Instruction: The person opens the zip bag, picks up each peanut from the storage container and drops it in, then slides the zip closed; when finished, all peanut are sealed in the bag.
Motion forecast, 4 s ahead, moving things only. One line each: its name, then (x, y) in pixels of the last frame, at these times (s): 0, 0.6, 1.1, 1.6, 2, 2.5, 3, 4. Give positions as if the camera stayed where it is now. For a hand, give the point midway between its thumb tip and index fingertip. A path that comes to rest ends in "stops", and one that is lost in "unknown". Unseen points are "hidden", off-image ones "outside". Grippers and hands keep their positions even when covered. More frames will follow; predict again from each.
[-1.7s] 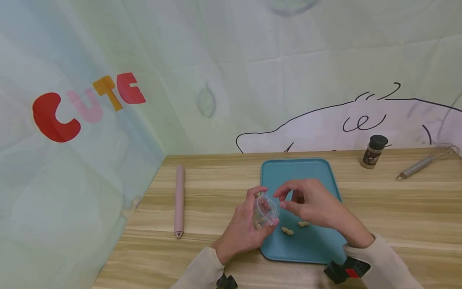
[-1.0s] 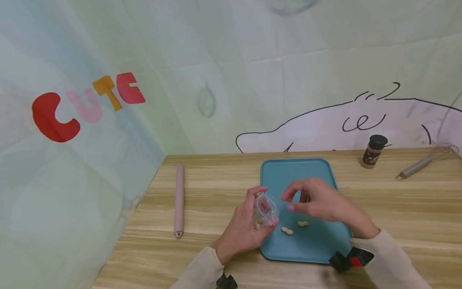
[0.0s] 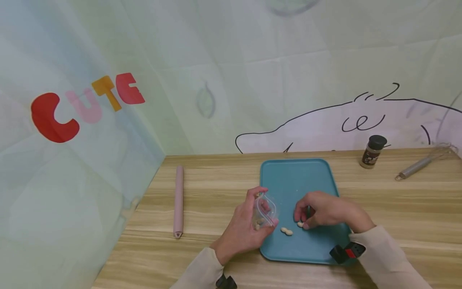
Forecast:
peanut in shell: (302, 224) (300, 225) (297, 218) (288, 206) (281, 203) (278, 205) (276, 204) hidden
right hand: (290, 224) (289, 224) (284, 218) (277, 206) (271, 203) (268, 203) (266, 203) (270, 208)

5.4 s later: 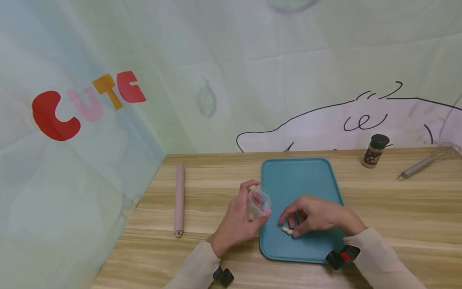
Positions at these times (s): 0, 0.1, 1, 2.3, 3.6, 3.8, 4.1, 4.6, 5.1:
peanut in shell: (288, 230) (288, 230) (288, 225) (287, 205) (278, 199) (276, 199) (272, 203) (272, 204) (265, 203)
right hand: (277, 229) (277, 229) (278, 226) (280, 205) (270, 199) (268, 199) (265, 202) (264, 204) (262, 205)

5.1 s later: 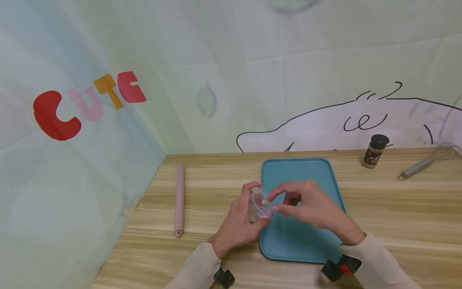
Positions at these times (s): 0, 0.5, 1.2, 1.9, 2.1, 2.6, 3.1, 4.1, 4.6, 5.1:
clear zip bag: (260, 206) (260, 206) (258, 206) (269, 214) (269, 218) (272, 204) (283, 191) stops
left hand: (257, 199) (257, 199) (256, 194) (266, 194) (267, 191) (267, 180) (266, 180) (265, 174) stops
right hand: (262, 204) (265, 201) (268, 191) (272, 192) (273, 191) (278, 181) (289, 172) (294, 171) (295, 175) (295, 178)

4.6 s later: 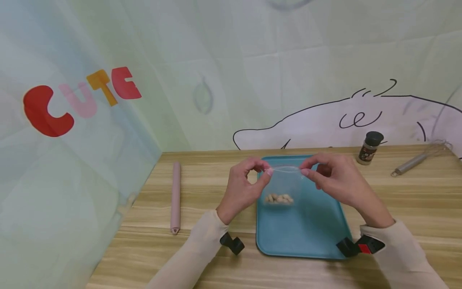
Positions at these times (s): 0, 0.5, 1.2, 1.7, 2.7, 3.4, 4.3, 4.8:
clear zip bag: (281, 186) (282, 187) (288, 188) (285, 191) (288, 195) (288, 199) (291, 199) (293, 195)
left hand: (262, 171) (263, 170) (271, 173) (271, 175) (273, 179) (274, 185) (271, 186) (266, 185)
right hand: (291, 172) (292, 175) (291, 175) (287, 175) (282, 180) (281, 184) (287, 183) (297, 179)

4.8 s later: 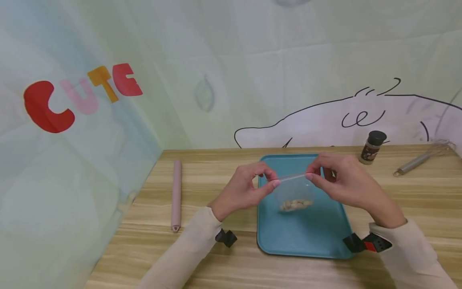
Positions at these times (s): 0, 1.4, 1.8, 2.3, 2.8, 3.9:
clear zip bag: (295, 193) (303, 186) (296, 188) (256, 189) (239, 201) (237, 202)
left hand: (268, 183) (266, 178) (263, 178) (230, 177) (210, 189) (219, 182)
right hand: (299, 177) (309, 169) (302, 173) (266, 178) (246, 191) (243, 181)

